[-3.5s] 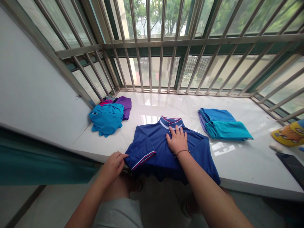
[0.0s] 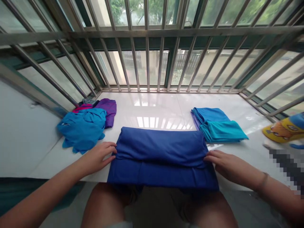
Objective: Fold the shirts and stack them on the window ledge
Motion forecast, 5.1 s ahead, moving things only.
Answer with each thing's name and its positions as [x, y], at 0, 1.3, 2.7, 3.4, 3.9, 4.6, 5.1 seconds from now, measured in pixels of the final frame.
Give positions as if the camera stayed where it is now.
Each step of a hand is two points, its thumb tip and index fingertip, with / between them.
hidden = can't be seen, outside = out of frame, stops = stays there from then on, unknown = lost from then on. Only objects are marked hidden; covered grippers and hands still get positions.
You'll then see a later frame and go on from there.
navy blue polo shirt: [162, 157] [160, 152] [159, 154] [160, 150] [164, 162] [163, 164] [163, 167]
left hand: [115, 156]/[116, 155] [120, 162]/[111, 169] [124, 129]/[126, 129] [128, 108]/[128, 108] [114, 172]/[119, 170] [117, 175]/[121, 179] [111, 178]/[111, 179]
right hand: [215, 162]/[205, 162] [203, 169]/[210, 175] [186, 131]/[185, 129] [188, 110]/[188, 109] [219, 172]/[209, 167] [219, 182]/[220, 191] [221, 180]/[219, 185]

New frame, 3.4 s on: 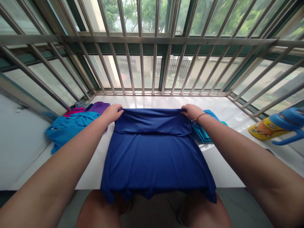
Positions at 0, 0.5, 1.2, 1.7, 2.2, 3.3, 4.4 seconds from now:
navy blue polo shirt: [156, 152] [159, 164] [159, 166] [159, 169] [157, 167] [127, 170] [132, 166]
left hand: [123, 111]/[122, 111] [107, 178]/[113, 175] [111, 181]/[115, 185] [104, 184]/[104, 185] [106, 186]/[103, 180] [110, 159]/[111, 150] [121, 143]/[117, 145]
right hand: [181, 112]/[181, 111] [211, 171]/[202, 167] [212, 180]/[214, 190] [213, 179]/[213, 183] [203, 160]/[208, 160] [137, 150]/[138, 148] [103, 208]/[109, 209]

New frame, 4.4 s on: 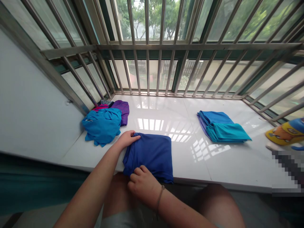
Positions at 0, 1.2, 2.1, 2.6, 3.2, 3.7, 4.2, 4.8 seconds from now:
navy blue polo shirt: [150, 156] [180, 151] [208, 134] [219, 127] [201, 117] [185, 146] [187, 145] [187, 145]
left hand: [140, 137]/[136, 138] [140, 139]/[137, 135] [138, 139]/[136, 135] [138, 139]/[136, 135] [138, 138]/[136, 135] [138, 139]/[137, 135] [144, 143]/[145, 143] [166, 163]/[168, 163]
right hand: [129, 187]/[133, 188] [195, 139]/[194, 138] unknown

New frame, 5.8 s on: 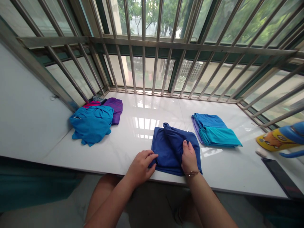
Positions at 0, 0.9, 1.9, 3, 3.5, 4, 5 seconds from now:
navy blue polo shirt: [176, 150] [193, 146] [173, 150] [174, 151] [174, 153] [172, 153] [207, 130]
left hand: [153, 163]/[158, 157] [160, 159]/[159, 162] [152, 164]/[152, 166] [155, 163]/[153, 165] [161, 142]/[161, 143] [154, 127]/[153, 129] [190, 124]/[184, 119]
right hand: [184, 140]/[179, 139] [228, 137]/[220, 134] [162, 149]/[159, 146] [179, 178]/[176, 171] [194, 163]/[198, 164] [191, 157]/[194, 159] [229, 128]/[230, 127]

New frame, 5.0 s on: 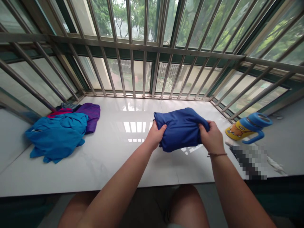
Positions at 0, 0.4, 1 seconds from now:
navy blue polo shirt: [181, 129] [193, 126] [194, 127]
left hand: [166, 124]/[162, 119] [183, 133]/[181, 131] [102, 155]/[102, 151]
right hand: [200, 124]/[201, 123] [213, 130]/[217, 128] [177, 166]/[175, 163]

